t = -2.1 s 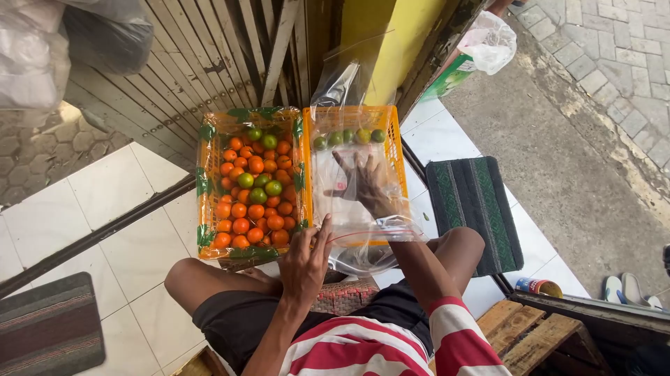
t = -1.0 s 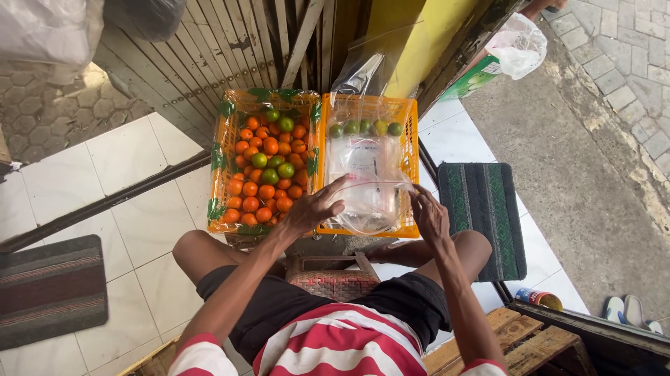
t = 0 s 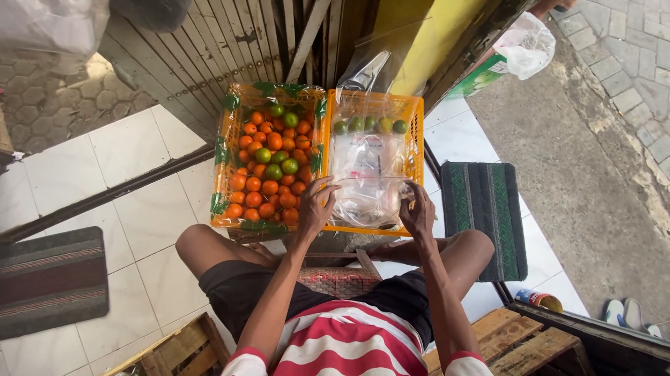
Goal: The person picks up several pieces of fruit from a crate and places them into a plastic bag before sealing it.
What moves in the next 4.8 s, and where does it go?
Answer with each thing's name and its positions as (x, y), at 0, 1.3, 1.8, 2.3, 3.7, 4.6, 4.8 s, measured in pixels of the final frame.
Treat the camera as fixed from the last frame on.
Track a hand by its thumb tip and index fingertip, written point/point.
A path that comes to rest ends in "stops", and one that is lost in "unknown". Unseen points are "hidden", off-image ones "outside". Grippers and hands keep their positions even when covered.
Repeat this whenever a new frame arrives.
green citrus fruit: (290, 166) (327, 183) (381, 187) (366, 159) stops
green citrus fruit: (273, 172) (273, 172) (273, 172) (273, 172) (274, 166) (375, 184) (379, 167)
left hand: (332, 192)/(341, 187) (330, 190)/(323, 175) (387, 194)/(373, 187) (379, 154)/(364, 160) (281, 172)/(267, 161) (391, 188)/(383, 184) (380, 172)/(379, 158)
right hand: (408, 198)/(405, 182) (392, 192)/(402, 179) stops

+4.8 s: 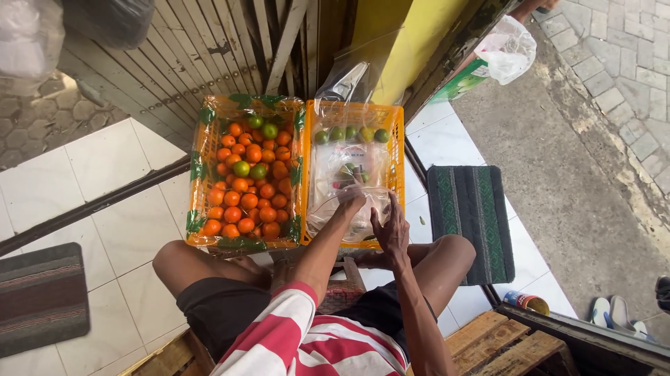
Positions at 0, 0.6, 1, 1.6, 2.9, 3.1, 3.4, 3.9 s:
green citrus fruit: (361, 175) (356, 160) stops
green citrus fruit: (258, 171) (258, 171) (258, 171) (256, 169) (332, 174) stops
left hand: (363, 180)/(361, 165) (372, 234)/(372, 226) (251, 170)/(251, 151) (262, 175)/(249, 163) (328, 172)/(324, 164) (335, 181)/(325, 165) (364, 237)/(366, 228) (242, 168)/(234, 151)

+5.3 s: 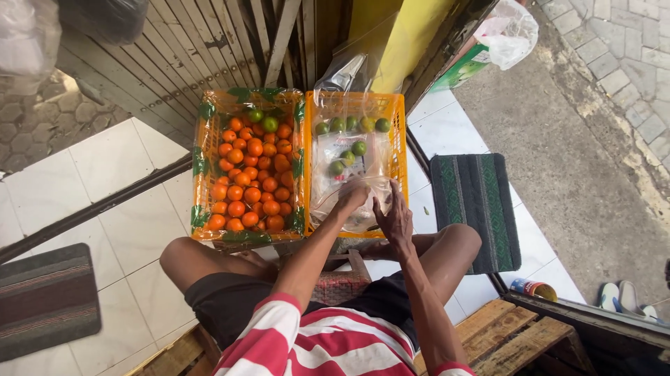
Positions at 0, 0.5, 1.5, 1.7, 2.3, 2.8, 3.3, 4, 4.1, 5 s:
green citrus fruit: (359, 184) (359, 162) stops
green citrus fruit: (270, 124) (270, 124) (270, 124) (269, 122) (266, 139) (337, 207) (354, 183) (349, 170) stops
left hand: (373, 189)/(365, 187) (363, 186)/(355, 190) (273, 139)/(272, 121) (276, 133)/(270, 119) (273, 146)/(260, 130) (328, 198)/(337, 207) (357, 196)/(358, 191) (361, 231)/(362, 234) (325, 191)/(331, 198) (262, 115)/(243, 110)

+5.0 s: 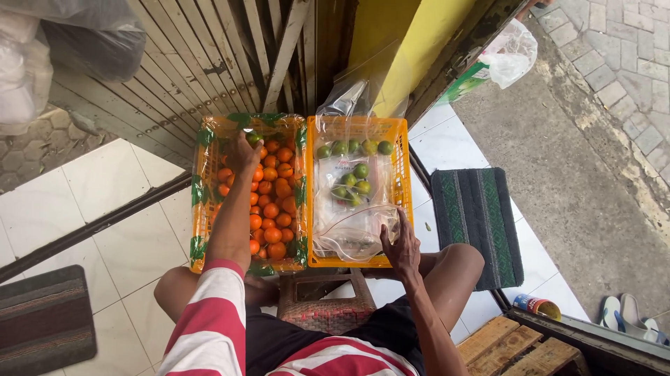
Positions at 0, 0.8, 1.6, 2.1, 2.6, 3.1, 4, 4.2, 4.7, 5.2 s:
clear zip-top plastic bag: (354, 209) (353, 213) (355, 215) (354, 207) (356, 212) (354, 216) (364, 220) (365, 219) (364, 214) (359, 220)
green citrus fruit: (253, 138) (278, 217) (352, 246) (364, 213) (364, 217) (364, 217) hidden hidden hidden hidden
left hand: (262, 139)/(242, 134) (274, 218)/(280, 205) (353, 255)/(352, 232) (372, 216)/(362, 219) (354, 247)/(347, 235) (306, 223)/(310, 221) (310, 186)/(307, 187) (313, 193)/(313, 194) (304, 189)/(305, 169) (321, 191)/(321, 169)
right hand: (383, 225)/(399, 205) (381, 229)/(397, 209) (382, 228)/(397, 208) (380, 227)/(396, 208) (389, 228)/(397, 207) (399, 217)/(387, 207) (438, 215)/(447, 199) (446, 201)/(443, 200) (449, 190)/(454, 181) (380, 222)/(385, 195)

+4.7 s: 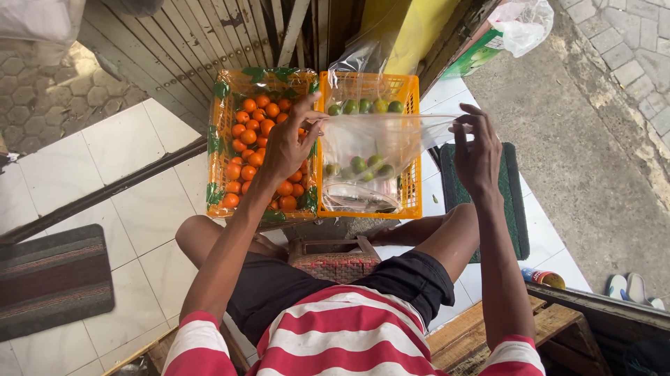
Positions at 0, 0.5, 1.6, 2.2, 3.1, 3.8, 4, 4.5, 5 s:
clear zip-top plastic bag: (373, 148) (368, 152) (359, 152) (370, 149) (368, 144) (367, 110) (353, 110) (308, 136) (316, 128)
left hand: (317, 124)/(317, 100) (332, 125)/(333, 100) (333, 135)/(330, 117) (320, 127)/(321, 120) (325, 128)/(331, 124) (296, 97)/(303, 88) (261, 96)/(270, 85) (258, 150)/(248, 119) (319, 189)/(305, 146)
right hand: (456, 124)/(460, 116) (387, 180)/(393, 154) (361, 195)/(365, 154) (362, 182)/(365, 169) (369, 173)/(378, 147) (442, 88)/(441, 93) (435, 77)/(421, 75) (368, 112)/(358, 114) (373, 109)/(362, 110)

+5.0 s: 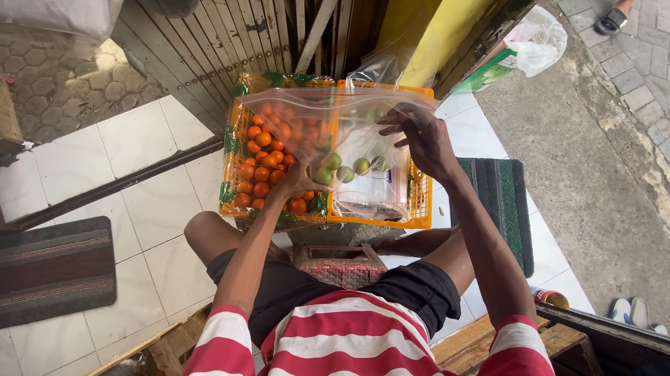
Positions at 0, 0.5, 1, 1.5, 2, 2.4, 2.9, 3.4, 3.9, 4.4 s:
clear zip-top plastic bag: (337, 132) (343, 129) (346, 125) (350, 132) (378, 124) (395, 113) (404, 117) (397, 137) (402, 115) (415, 104)
left hand: (333, 192)/(321, 150) (329, 191)/(326, 163) (333, 183)/(331, 171) (347, 190)/(335, 170) (344, 190)/(327, 174) (340, 178)/(328, 161) (362, 174)/(354, 161) (377, 192)/(377, 177) (348, 186)/(348, 175) (346, 179)/(347, 165)
right hand: (398, 116)/(387, 116) (412, 111)/(400, 111) (419, 109)/(410, 109) (416, 117)/(408, 113) (452, 119)/(442, 115) (461, 123)/(457, 120) (488, 115)/(480, 110) (484, 116)/(465, 94) (493, 105)/(486, 94) (514, 112)/(500, 111)

